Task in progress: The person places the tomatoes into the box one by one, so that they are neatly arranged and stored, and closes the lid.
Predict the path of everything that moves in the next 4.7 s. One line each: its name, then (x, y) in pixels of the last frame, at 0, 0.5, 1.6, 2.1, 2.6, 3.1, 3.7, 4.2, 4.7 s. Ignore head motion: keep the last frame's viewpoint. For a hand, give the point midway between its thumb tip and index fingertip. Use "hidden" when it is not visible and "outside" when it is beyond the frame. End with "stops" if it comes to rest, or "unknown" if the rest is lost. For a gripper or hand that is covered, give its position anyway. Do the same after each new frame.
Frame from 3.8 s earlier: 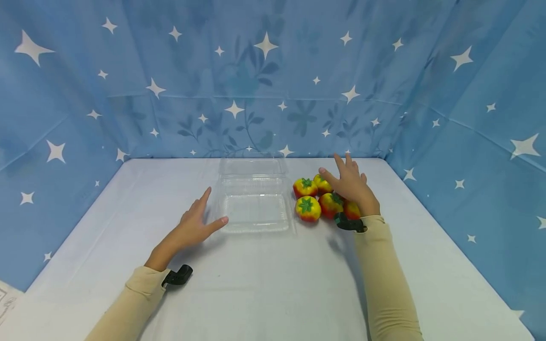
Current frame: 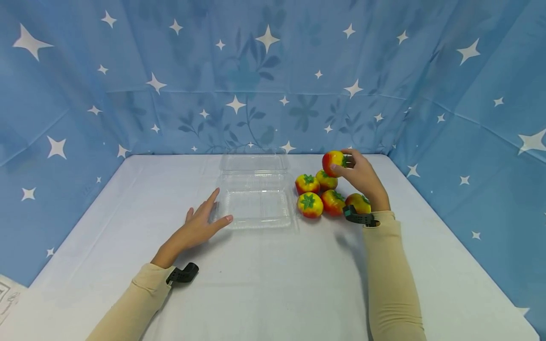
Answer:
red and yellow tomato: (334, 164) (315, 161) (267, 170) (245, 178) (236, 188) stops
right hand: (340, 159) (321, 154) (268, 166) (245, 174) (236, 184) (235, 185) (237, 183) (246, 173) (254, 169)

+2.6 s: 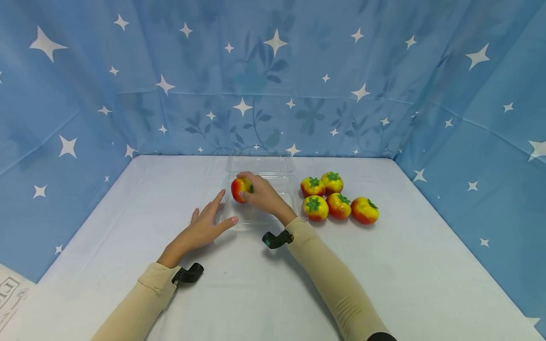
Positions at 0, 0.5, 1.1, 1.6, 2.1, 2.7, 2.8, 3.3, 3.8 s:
right hand: (242, 185) (241, 187) (243, 185) (252, 175) (260, 170) (289, 172) (295, 171) (324, 171) (344, 177)

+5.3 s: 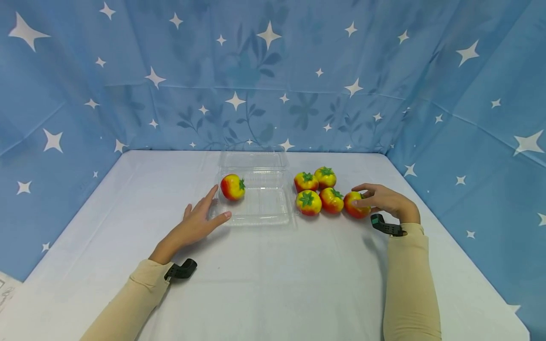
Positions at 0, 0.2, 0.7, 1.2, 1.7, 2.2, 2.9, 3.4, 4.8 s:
red and yellow tomato: (357, 205) (357, 204) (359, 192) (341, 179) (315, 175) (279, 183) (238, 202) (235, 204) (231, 205)
right hand: (357, 198) (358, 198) (360, 187) (343, 173) (319, 170) (282, 179) (239, 197) (236, 202) (241, 196)

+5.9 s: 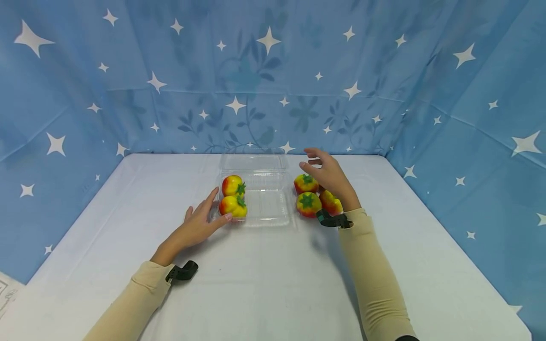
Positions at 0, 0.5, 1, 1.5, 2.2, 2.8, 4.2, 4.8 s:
red and yellow tomato: (325, 180) (325, 180) (325, 180) (326, 178) (328, 172) (307, 167) (260, 187) (258, 187)
right hand: (307, 158) (327, 163) (327, 172) (326, 176) (331, 167) (307, 164) (261, 185) (260, 184)

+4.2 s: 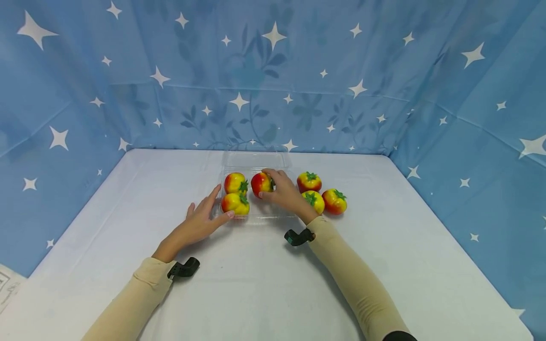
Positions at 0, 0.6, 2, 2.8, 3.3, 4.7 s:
right hand: (264, 183) (263, 182) (263, 184) (263, 183) (263, 183) (299, 161)

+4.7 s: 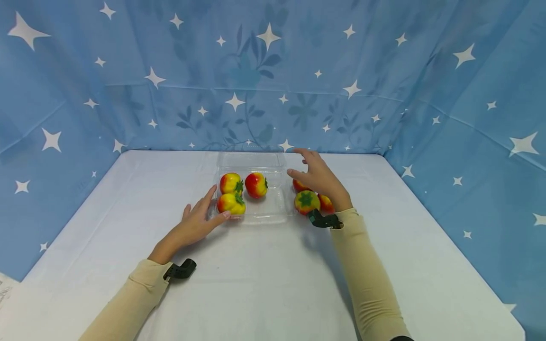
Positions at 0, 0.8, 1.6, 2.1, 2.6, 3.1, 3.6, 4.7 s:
red and yellow tomato: (327, 204) (327, 204) (329, 200) (331, 198) (334, 195) (337, 186) (336, 177) (324, 171)
right hand: (294, 161) (321, 170) (327, 197) unknown

